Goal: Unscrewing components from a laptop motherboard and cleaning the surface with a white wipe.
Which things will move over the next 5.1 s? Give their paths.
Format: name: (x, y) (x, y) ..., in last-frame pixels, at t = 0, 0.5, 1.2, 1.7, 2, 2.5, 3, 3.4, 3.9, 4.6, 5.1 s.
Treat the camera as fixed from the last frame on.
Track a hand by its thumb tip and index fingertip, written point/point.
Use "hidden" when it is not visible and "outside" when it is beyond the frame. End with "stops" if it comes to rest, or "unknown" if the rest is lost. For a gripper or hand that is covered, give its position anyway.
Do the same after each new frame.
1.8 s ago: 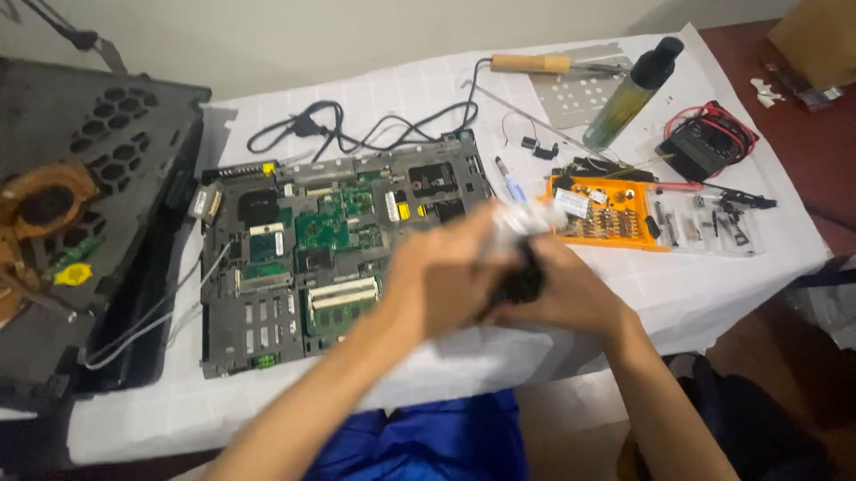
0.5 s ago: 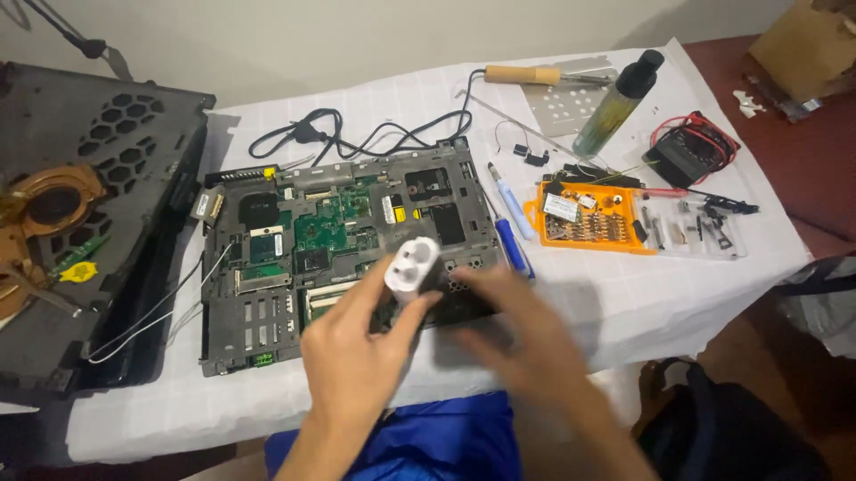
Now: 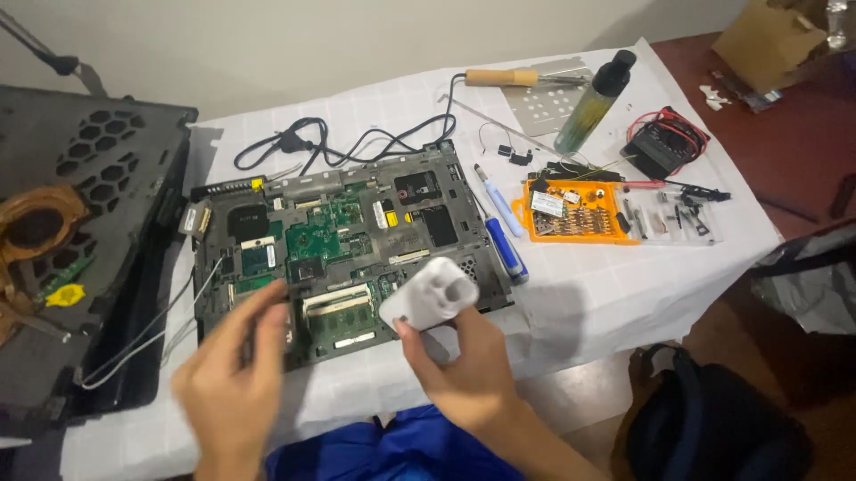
white cleaning brush: (428, 297) (528, 264) (481, 231) (380, 245) (345, 238) (313, 234) (299, 221) (305, 179) (290, 220) (325, 189) (347, 160)
left hand: (278, 309)/(275, 288) (240, 327)/(220, 295) (238, 325)/(227, 292) (235, 326)/(226, 295) stops
right hand: (403, 330)/(420, 317) (494, 291)/(522, 284) (453, 257)/(482, 243) (374, 285)/(385, 259) (343, 271)/(353, 238) (314, 270)/(315, 226) (302, 252)/(301, 211) (311, 219)/(303, 176) (299, 261)/(284, 224) (335, 225)/(322, 188) (350, 192)/(353, 159)

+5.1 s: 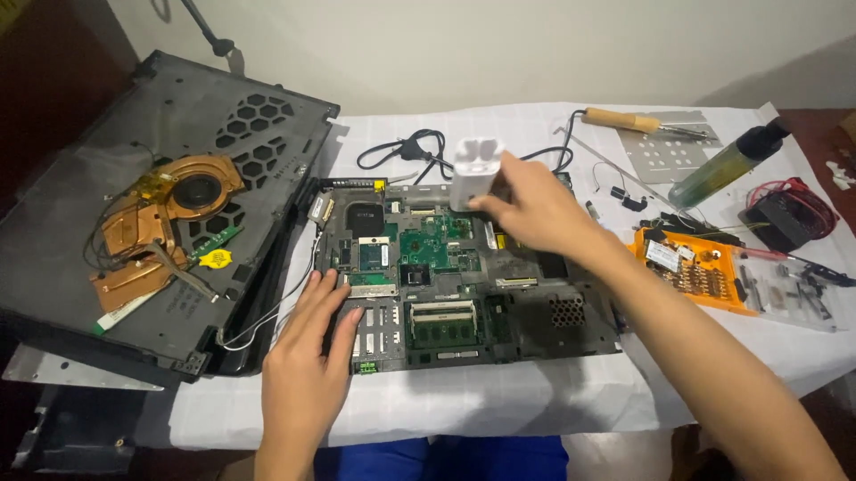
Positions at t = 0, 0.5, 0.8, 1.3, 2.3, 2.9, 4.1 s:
white cleaning brush: (475, 174) (457, 171) (429, 186) (420, 219) (410, 215) (407, 210) (375, 251)
left hand: (355, 317)/(349, 287) (353, 317)/(349, 289) (355, 319)/(348, 288) (354, 315)/(347, 287) (365, 309)/(351, 277) (354, 302)/(347, 273) (318, 312)/(322, 270)
right hand: (473, 205)/(477, 174) (461, 201)/(455, 163) (427, 214)/(423, 174) (414, 248)/(420, 220) (412, 245)/(396, 226) (414, 240)/(399, 241) (376, 280)/(363, 269)

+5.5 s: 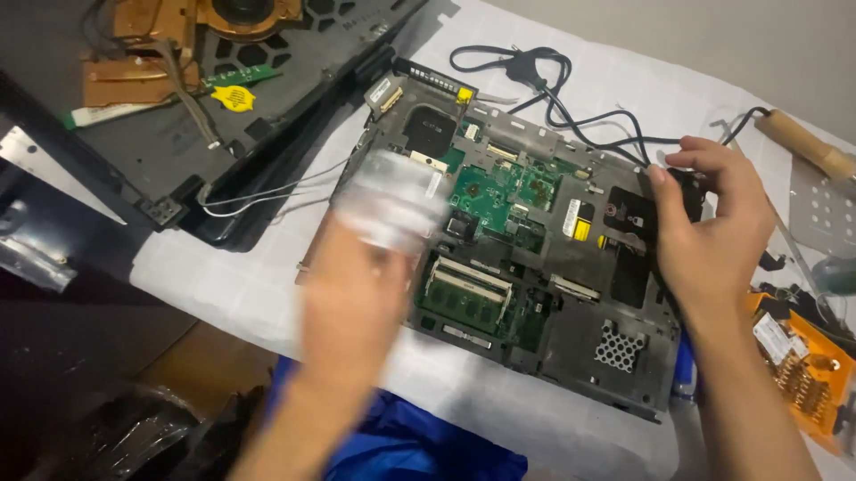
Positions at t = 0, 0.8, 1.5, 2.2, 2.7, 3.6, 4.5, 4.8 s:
white cleaning brush: (392, 203) (319, 167) (352, 253) (453, 305) (445, 301) (463, 285) (488, 224) (450, 204)
left hand: (397, 243)/(374, 209) (363, 205)/(311, 158) (379, 290)/(340, 265) (430, 314)/(430, 281) (433, 333)/(439, 269) (495, 319)/(465, 298) (513, 266)/(480, 240) (490, 243)/(446, 228)
right hand: (662, 169)/(672, 163) (657, 171)/(663, 166) (657, 173)/(661, 169) (656, 174)/(656, 168) (654, 174)/(656, 168) (653, 178)/(653, 173) stops

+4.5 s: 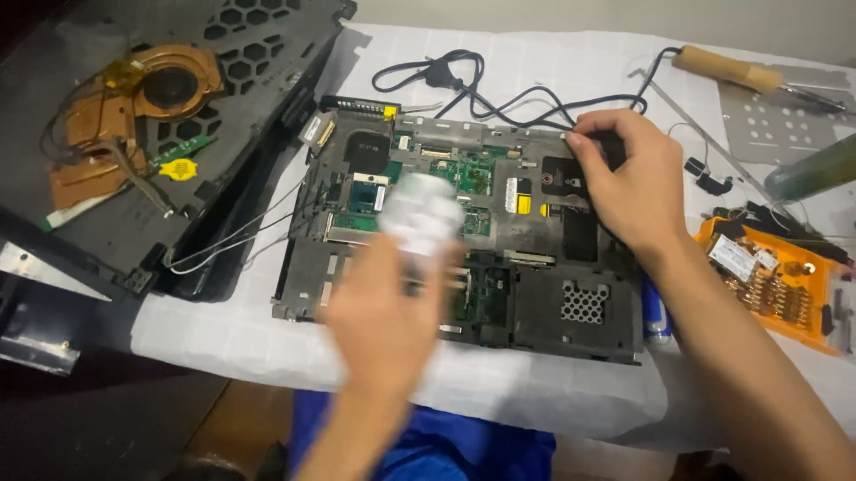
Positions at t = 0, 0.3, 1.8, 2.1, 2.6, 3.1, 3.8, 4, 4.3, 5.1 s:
white cleaning brush: (420, 218) (381, 209) (453, 174) (445, 150) (486, 143) (460, 118) (487, 130) (475, 126) (408, 139) (321, 143)
left hand: (452, 249)/(418, 234) (425, 234)/(386, 231) (446, 230)/(442, 187) (455, 208)/(422, 182) (493, 195)/(468, 164) (482, 160)/(440, 131) (494, 178)/(468, 138) (489, 179)/(466, 143) (444, 193)/(425, 165) (369, 188)/(323, 179)

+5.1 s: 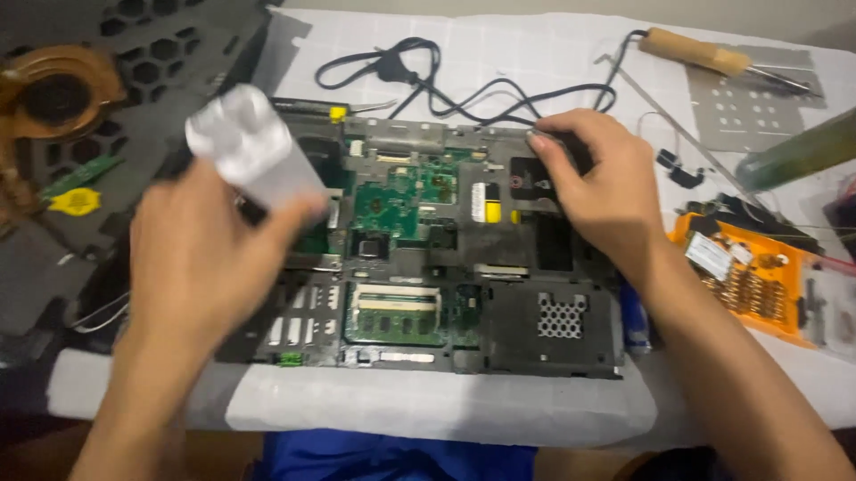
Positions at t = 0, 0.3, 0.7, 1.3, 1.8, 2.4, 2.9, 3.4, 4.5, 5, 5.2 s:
white cleaning brush: (261, 154) (266, 140) (277, 88) (274, 73) (268, 94) (286, 75) (255, 93) (141, 55) (249, 52) (349, 75) (374, 89)
left hand: (322, 202)/(269, 193) (306, 204)/(272, 172) (323, 144)/(281, 109) (323, 128)/(270, 85) (314, 151)/(273, 107) (334, 128)/(299, 102) (297, 147)/(280, 116) (243, 83)/(235, 68) (314, 60)/(284, 59) (393, 138)/(348, 120) (405, 151)/(367, 123)

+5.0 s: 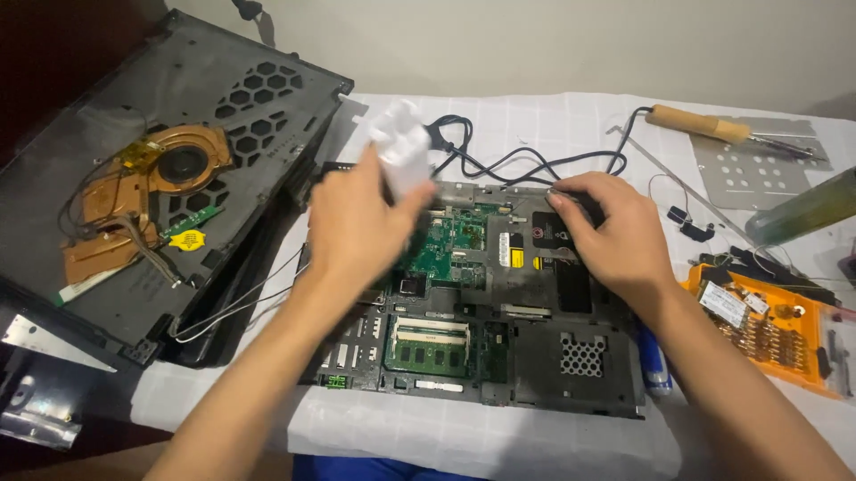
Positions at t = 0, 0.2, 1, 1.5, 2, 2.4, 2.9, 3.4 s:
white cleaning brush: (401, 151) (421, 161) (450, 184) (402, 140) (399, 208) (416, 245) (269, 291) (336, 306)
left hand: (435, 200)/(398, 184) (444, 210)/(413, 187) (433, 214)/(438, 176) (422, 189)/(385, 172) (433, 246)/(396, 228) (451, 274)/(409, 287) (328, 309)/(287, 315) (363, 327)/(340, 311)

